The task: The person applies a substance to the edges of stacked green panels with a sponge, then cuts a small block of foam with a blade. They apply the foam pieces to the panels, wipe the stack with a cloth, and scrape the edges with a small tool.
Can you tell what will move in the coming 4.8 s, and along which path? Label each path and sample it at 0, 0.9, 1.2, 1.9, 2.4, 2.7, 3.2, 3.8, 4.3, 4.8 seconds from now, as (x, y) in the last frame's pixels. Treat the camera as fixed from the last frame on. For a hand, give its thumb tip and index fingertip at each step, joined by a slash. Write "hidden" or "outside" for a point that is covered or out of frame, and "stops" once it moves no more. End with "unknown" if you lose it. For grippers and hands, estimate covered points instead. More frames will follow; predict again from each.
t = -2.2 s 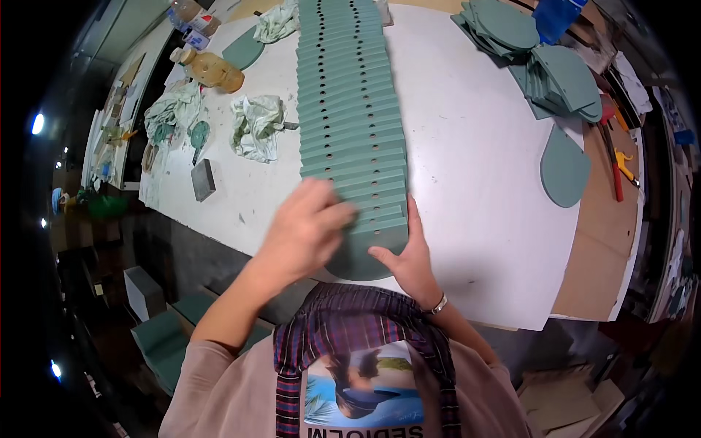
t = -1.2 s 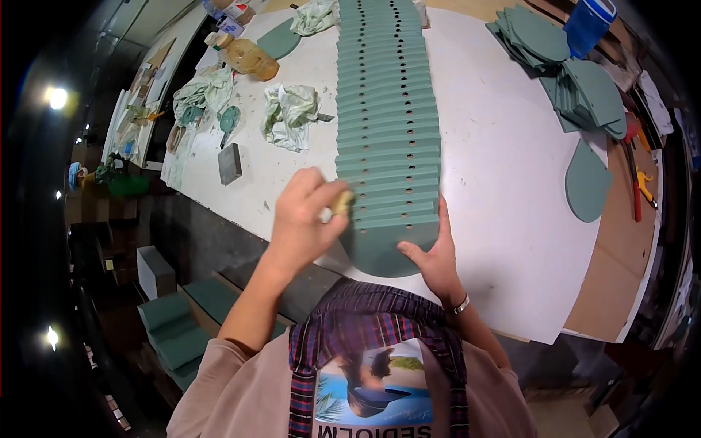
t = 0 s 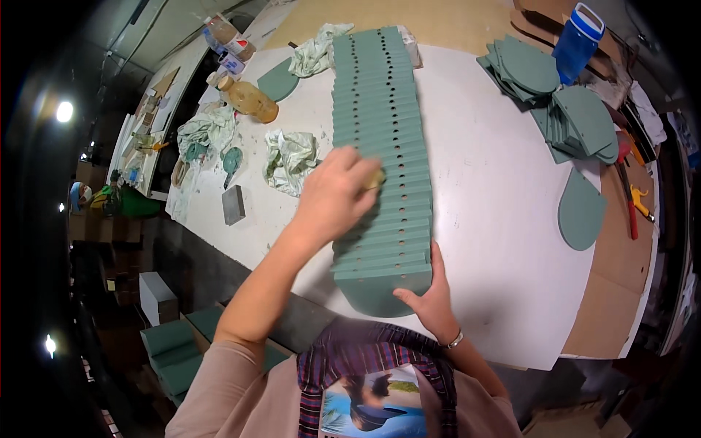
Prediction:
small green-stained yellow sponge: (375, 177) (368, 129) (370, 123) (406, 103) (391, 101) (398, 94) (357, 103) (308, 117) (266, 207) (278, 214)
left hand: (364, 185)/(366, 167) (369, 137)/(380, 121) (360, 130)/(370, 119) (385, 110)/(403, 95) (367, 101)/(389, 97) (385, 95)/(399, 97) (355, 84)/(371, 83) (297, 123)/(306, 117) (257, 209)/(273, 200) (275, 214)/(272, 207)
right hand: (396, 290)/(435, 241) (391, 301)/(429, 248) (391, 302)/(428, 251) (390, 301)/(427, 247) (391, 301)/(428, 248) (391, 303)/(429, 249) (390, 305)/(429, 250) (396, 301)/(435, 247) (406, 301)/(441, 248) (419, 304)/(452, 268)

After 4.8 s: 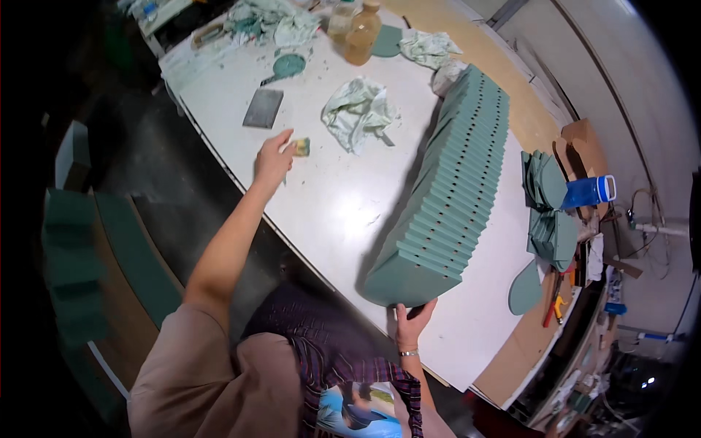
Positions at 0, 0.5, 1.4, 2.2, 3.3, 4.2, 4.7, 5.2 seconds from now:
yellow foam block: hidden hidden hidden hidden (223, 289) (249, 214) (260, 174) (297, 160)
left hand: (294, 144)/(291, 134) (240, 234)/(239, 228) (316, 322)/(315, 321) (310, 349)/(310, 347) (225, 298)/(215, 278) (245, 197)/(248, 197) (266, 162)/(265, 164) (279, 155)/(300, 122)
right hand: (397, 302)/(430, 283) (434, 300)/(440, 292) (340, 344)/(345, 325) (332, 209)/(337, 199) (232, 305)/(226, 276) (245, 218)/(251, 210) (255, 177)/(262, 180) (287, 159)/(296, 163)

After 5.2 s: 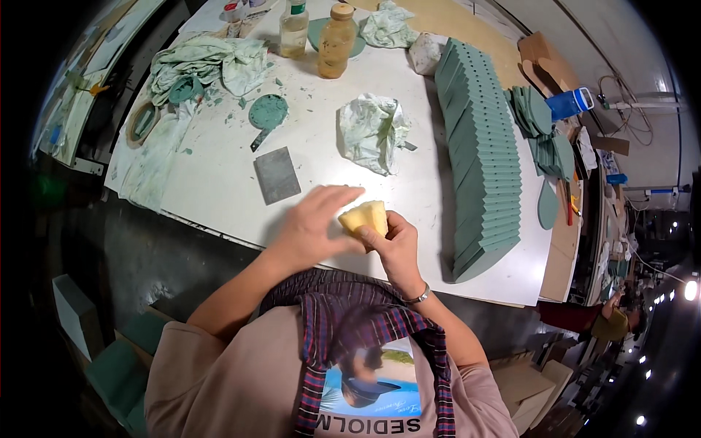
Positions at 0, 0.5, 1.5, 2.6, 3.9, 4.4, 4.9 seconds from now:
yellow foam block: (365, 219) (375, 218) (366, 223) (345, 202) (380, 224) (384, 218) (377, 219)
left hand: (355, 229)/(357, 188) (371, 236)/(376, 193) (345, 204)/(377, 221) (325, 189)/(358, 202) (375, 241)/(381, 200) (381, 235)/(385, 199) (374, 236)/(378, 196)
right hand: (360, 226)/(361, 220) (398, 207)/(402, 220) (387, 258)/(390, 238) (380, 268)/(384, 268) (375, 249)/(386, 198) (377, 238)/(386, 199) (384, 230)/(388, 199)

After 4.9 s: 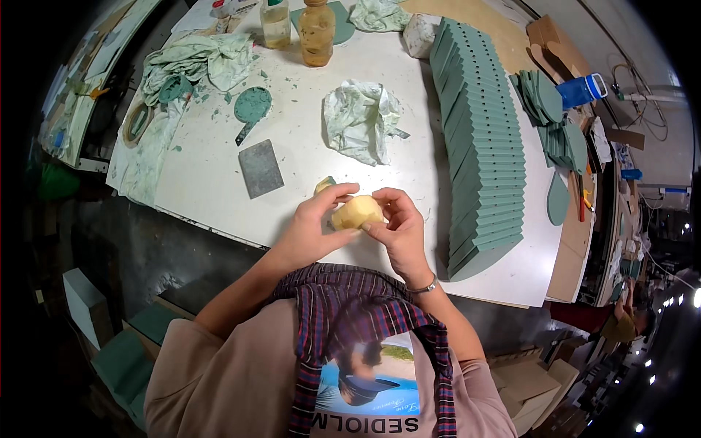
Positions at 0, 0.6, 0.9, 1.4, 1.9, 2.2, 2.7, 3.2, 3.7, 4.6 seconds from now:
yellow foam block: (357, 214) (353, 222) (349, 208) (333, 207) (370, 177) (368, 218) (389, 221) (388, 218) (399, 216) (382, 225)
thin metal utility blade: (402, 134) (402, 134) (402, 134) (402, 134) (402, 134) (402, 134) hidden hidden hidden (348, 258)
left hand: (354, 232)/(358, 190) (346, 222)/(350, 206) (342, 211)/(347, 196) (308, 202)/(316, 204) (312, 206)/(311, 202) (397, 164)/(400, 161) (390, 132)/(391, 132) (390, 126)/(388, 127) (384, 153)/(382, 151) (325, 262)/(341, 252)
right hand: (365, 225)/(370, 192) (359, 229)/(358, 209) (359, 215)/(356, 198) (347, 224)/(338, 192) (375, 187)/(380, 171) (371, 228)/(375, 216) (390, 230)/(396, 219) (389, 228)/(394, 217) (398, 229)/(406, 213) (387, 234)/(390, 218)

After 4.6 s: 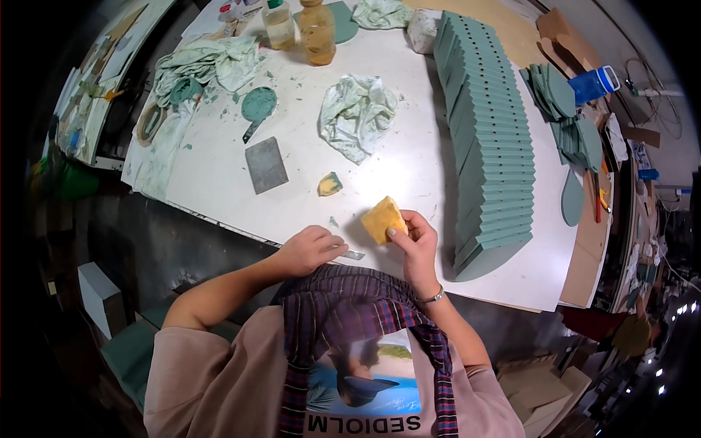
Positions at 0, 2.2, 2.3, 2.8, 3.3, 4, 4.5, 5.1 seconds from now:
yellow foam block: (383, 220) (307, 216) (308, 216) (310, 215) (313, 208) stops
thin metal utility blade: (350, 254) (310, 216) (310, 215) (311, 213) (313, 210) hidden hidden hidden
left hand: (328, 257)/(345, 248) (290, 240)/(289, 233) (285, 245)/(285, 238) (289, 245)/(287, 240) (291, 228)/(293, 221) (301, 231)/(300, 226) (296, 231)/(295, 227) (300, 226)/(300, 223)
right hand: (387, 230)/(392, 214) (317, 227)/(316, 224) (319, 227)/(319, 223) (319, 225)/(319, 221) (317, 223)/(320, 220) (314, 227)/(315, 224) stops

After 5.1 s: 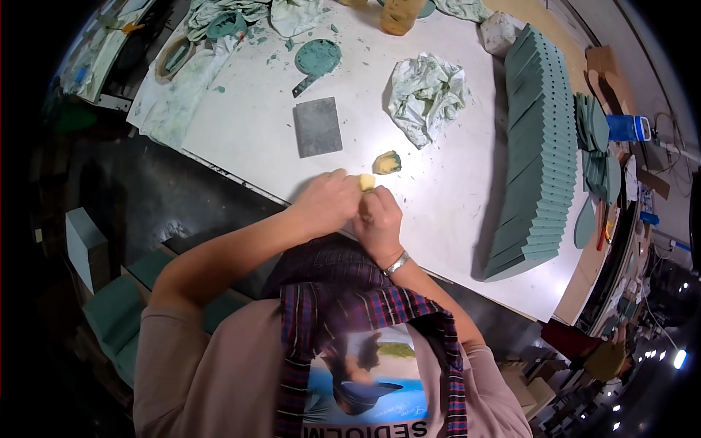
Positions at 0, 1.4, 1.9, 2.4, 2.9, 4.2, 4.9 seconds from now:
yellow foam block: (366, 185) (361, 202) (368, 203) (398, 206) (414, 219) (466, 175) (453, 157)
small yellow foam offcut: hidden (366, 181) (366, 181) (366, 181) (378, 187) (423, 49) (423, 49)
thin metal utility blade: hidden (365, 189) (349, 191) (334, 192) hidden hidden (324, 186)
left hand: (346, 203)/(347, 200) (336, 202)/(339, 200) (336, 207)/(339, 206) (312, 206)/(311, 206) (364, 186)/(377, 168) (454, 172)/(460, 164) (440, 151)/(450, 158)
right hand: (357, 203)/(363, 202) (358, 207)/(369, 198) (361, 208)/(372, 199) (394, 215)/(407, 197) (406, 232)/(426, 199) (455, 193)/(472, 152) (473, 194)/(489, 155)

